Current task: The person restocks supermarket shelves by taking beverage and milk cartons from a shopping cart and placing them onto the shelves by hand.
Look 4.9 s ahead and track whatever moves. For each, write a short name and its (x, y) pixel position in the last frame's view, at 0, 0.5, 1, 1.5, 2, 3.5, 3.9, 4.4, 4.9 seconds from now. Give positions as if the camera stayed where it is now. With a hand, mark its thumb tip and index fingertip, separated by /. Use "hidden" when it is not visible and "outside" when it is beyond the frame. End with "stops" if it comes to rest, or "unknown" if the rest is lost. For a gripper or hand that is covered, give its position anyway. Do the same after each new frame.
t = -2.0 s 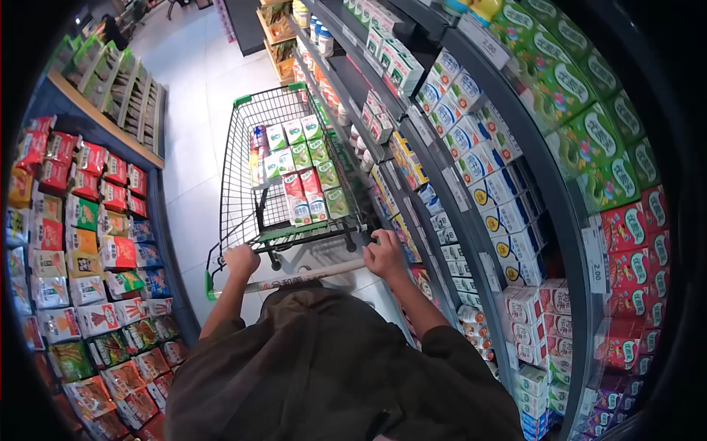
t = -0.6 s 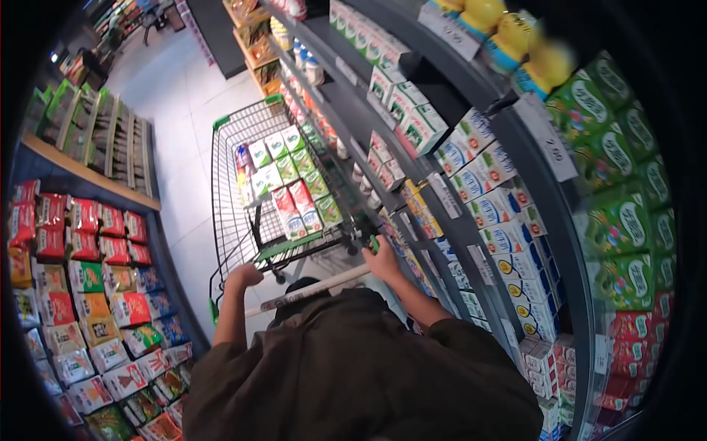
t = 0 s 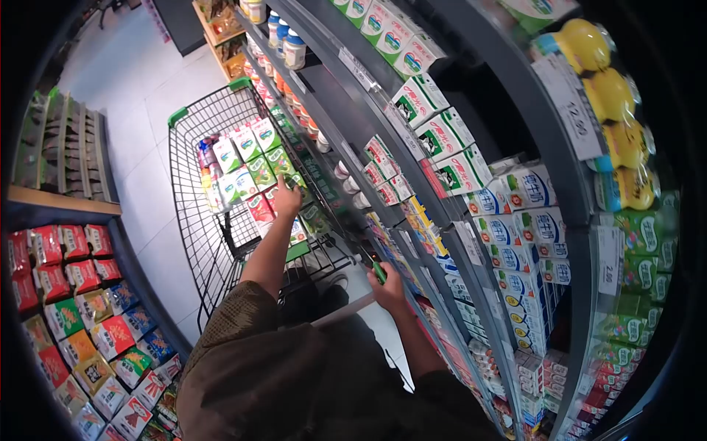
green-trimmed wire shopping cart: (249, 198) (280, 204) (364, 266) (395, 368) (395, 368) (281, 249) (262, 229) (261, 218) (262, 213)
green yogurt drink carton: (294, 184) (293, 188) (269, 184) (393, 151) (612, 205) (630, 293) stops
left hand: (297, 186)/(279, 172) (308, 185)/(283, 179) (286, 191)/(269, 178) (542, 313)/(587, 277) unknown
right hand: (370, 274)/(375, 270) (372, 274)/(377, 269) (374, 275)/(380, 270) (387, 274)/(400, 265) (552, 377)/(559, 376) (379, 308)/(394, 279) (373, 298)/(389, 274) stops

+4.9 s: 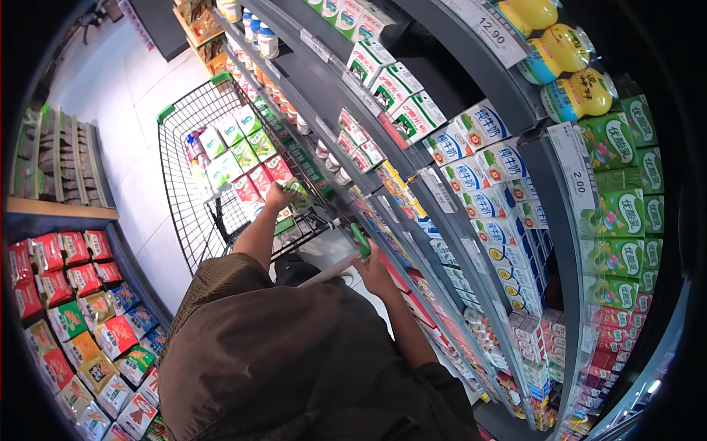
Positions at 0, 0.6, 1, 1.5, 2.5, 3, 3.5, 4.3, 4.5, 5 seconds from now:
green-trimmed wire shopping cart: (241, 182) (241, 181) (251, 193) (251, 193) (257, 195) (255, 197) (238, 197) (230, 198) (233, 193) (235, 181)
green yogurt drink carton: (295, 194) (305, 179) (427, 252) (531, 342) (625, 328) (608, 315) (609, 308) (610, 319) stops
left hand: (296, 194)/(281, 187) (299, 193)/(294, 173) (409, 268)/(426, 233) (466, 319)/(491, 293) (385, 272)/(396, 254) (377, 275)/(388, 255) (371, 269)/(379, 255) (369, 265)/(375, 251) (339, 225)/(337, 212) (227, 163)/(224, 163)
right hand: (352, 261)/(367, 238) (357, 256)/(376, 233) (423, 287)/(461, 246) (533, 361)/(558, 345) (628, 336)/(631, 350) (626, 317)/(625, 331) (627, 310)/(627, 313) (604, 333)/(621, 350) (446, 292)/(458, 286) (322, 273)/(332, 267)

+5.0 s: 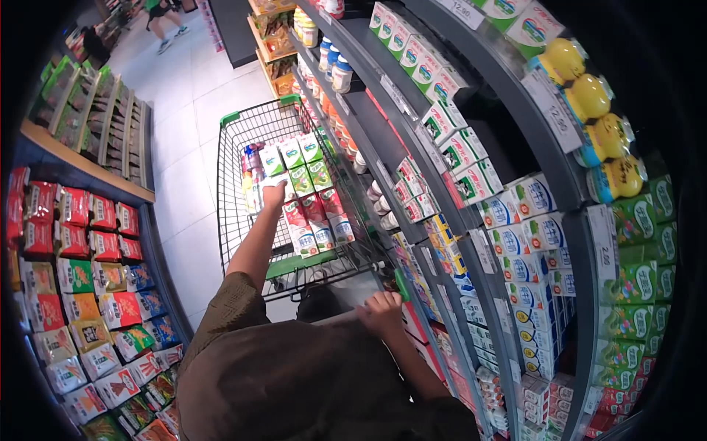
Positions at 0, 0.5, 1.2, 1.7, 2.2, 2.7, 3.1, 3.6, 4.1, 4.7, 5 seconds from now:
green-trimmed wire shopping cart: (296, 204) (300, 191) (300, 185) (289, 190) (311, 218) (320, 245) (329, 245) (330, 265) (345, 300) (356, 336) (365, 351)
white and green milk carton: (272, 161) (271, 154) (271, 155) (268, 152) (353, 237) (453, 344) (473, 371) (474, 406) outside outside outside
left hand: (283, 183)/(279, 182) (282, 160)/(267, 162) (281, 162)/(260, 152) (278, 160)/(263, 162) (353, 260)/(342, 235) (356, 288)/(348, 285) (362, 299)/(338, 317) (373, 314)/(348, 330) (380, 347)/(361, 346) (392, 370)/(377, 365) (398, 378)/(382, 375)
right hand: (359, 309)/(369, 305) (360, 308)/(370, 308) (361, 306)/(369, 306) (360, 305)/(366, 307) (383, 293)/(399, 278) (460, 348)/(467, 339) (476, 379)/(481, 368) (476, 415)/(492, 401) outside outside outside

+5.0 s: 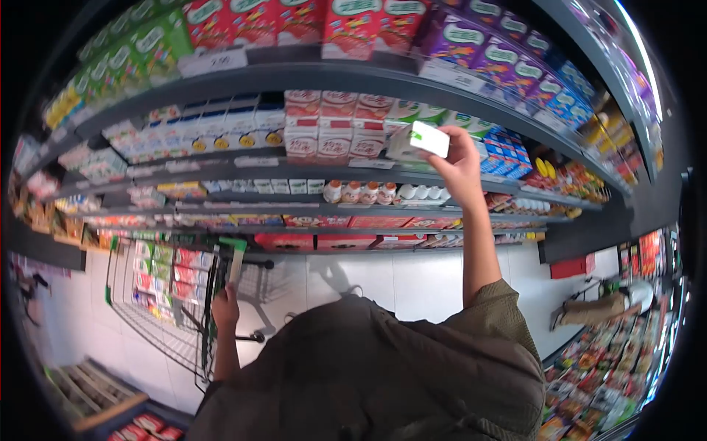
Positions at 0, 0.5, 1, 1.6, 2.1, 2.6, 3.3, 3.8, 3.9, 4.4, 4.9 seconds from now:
green-trimmed wire shopping cart: (171, 292) (180, 295) (190, 291) (190, 294) (187, 292) (196, 288) (194, 286) (188, 289) (188, 292) (180, 288) (180, 288)
white and green milk carton: (421, 143) (404, 135) (404, 144) (410, 147) stops
white and blue milk carton: hidden hidden hidden (165, 288) (165, 288) (165, 288) (165, 282) (163, 282) (173, 283) (218, 234) (368, 168)
left hand: (229, 284)/(231, 295) (238, 283)/(238, 298) (241, 282)/(243, 298) (249, 280)/(252, 296) (246, 281)/(236, 278) (187, 283)/(174, 285) (182, 283)/(163, 280) (176, 286)/(157, 283) (189, 287)/(167, 279) (239, 262)/(208, 222) (365, 214)/(342, 162)
right hand: (425, 155)/(436, 131) (405, 141)/(412, 119) (404, 146)/(408, 134) (401, 141)/(407, 130) (264, 251)/(260, 248) (252, 281)/(263, 274) (253, 279)/(255, 272) (246, 279)/(252, 271) (243, 277)/(250, 269) (232, 238)/(239, 222) (374, 184)/(379, 164)

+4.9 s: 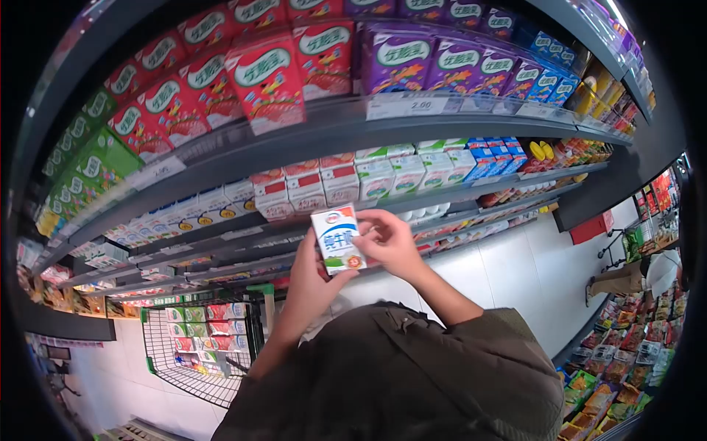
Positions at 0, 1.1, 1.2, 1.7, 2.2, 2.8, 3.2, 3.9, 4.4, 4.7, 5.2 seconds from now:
green-trimmed wire shopping cart: (204, 344) (204, 344) (204, 344) (204, 344) (204, 344) (204, 344) (204, 344) (206, 342) (200, 345) (199, 347) (190, 348)
white and blue milk carton: (338, 239) (392, 179) (387, 220) (323, 260) (209, 267) (150, 236) (158, 231) stops
left hand: (353, 273)/(318, 225) (402, 207)/(366, 174) (404, 244)/(371, 214) (350, 275)/(314, 251) (232, 281)/(196, 268) (160, 248)/(137, 246) (167, 246)/(143, 243) (165, 252)/(138, 246) (221, 385)/(219, 390) (240, 394)/(256, 407) (229, 394)/(247, 407)
right hand: (355, 242)/(356, 217) (414, 188)/(413, 168) (408, 227)/(406, 203) (346, 260)/(337, 249) (252, 290)/(237, 274) (259, 331)/(241, 319) (254, 330)/(236, 321) (242, 328)/(242, 314) (239, 326)/(238, 314) (233, 325)/(237, 314) (219, 326)/(225, 316)

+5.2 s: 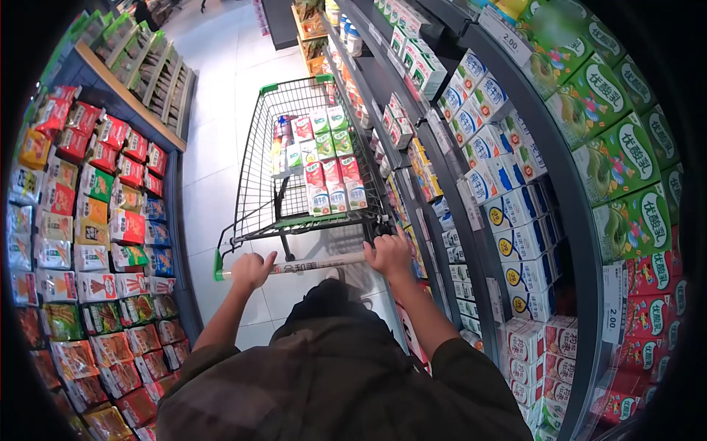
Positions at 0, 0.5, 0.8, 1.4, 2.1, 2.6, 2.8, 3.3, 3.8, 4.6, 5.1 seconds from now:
green-trimmed wire shopping cart: (309, 171) (312, 151) (310, 142) (306, 127) (316, 114) (323, 112) (320, 112) (305, 95) stops
green yogurt drink carton: (325, 146) (325, 146) (325, 146) (325, 146) (328, 122) (324, 125) (318, 122) (368, 79) outside outside (523, 0)
left hand: (274, 254)/(261, 272) (268, 224)/(254, 243) (260, 227)/(263, 224) (329, 125)/(321, 129) (342, 122)/(322, 123) (333, 123)/(318, 122) (323, 116)/(321, 121) (364, 89)/(363, 44) outside (534, 17)/outside (519, 18)/outside
right hand: (366, 244)/(379, 249) (356, 217)/(369, 222) (352, 199)/(363, 204) (352, 199)/(362, 199) (351, 204)/(362, 205) (352, 204)/(364, 203) (353, 199)/(364, 202) (374, 144)/(385, 143) (562, 181)/(596, 174) (607, 238)/(646, 232) (608, 240)/(641, 231)

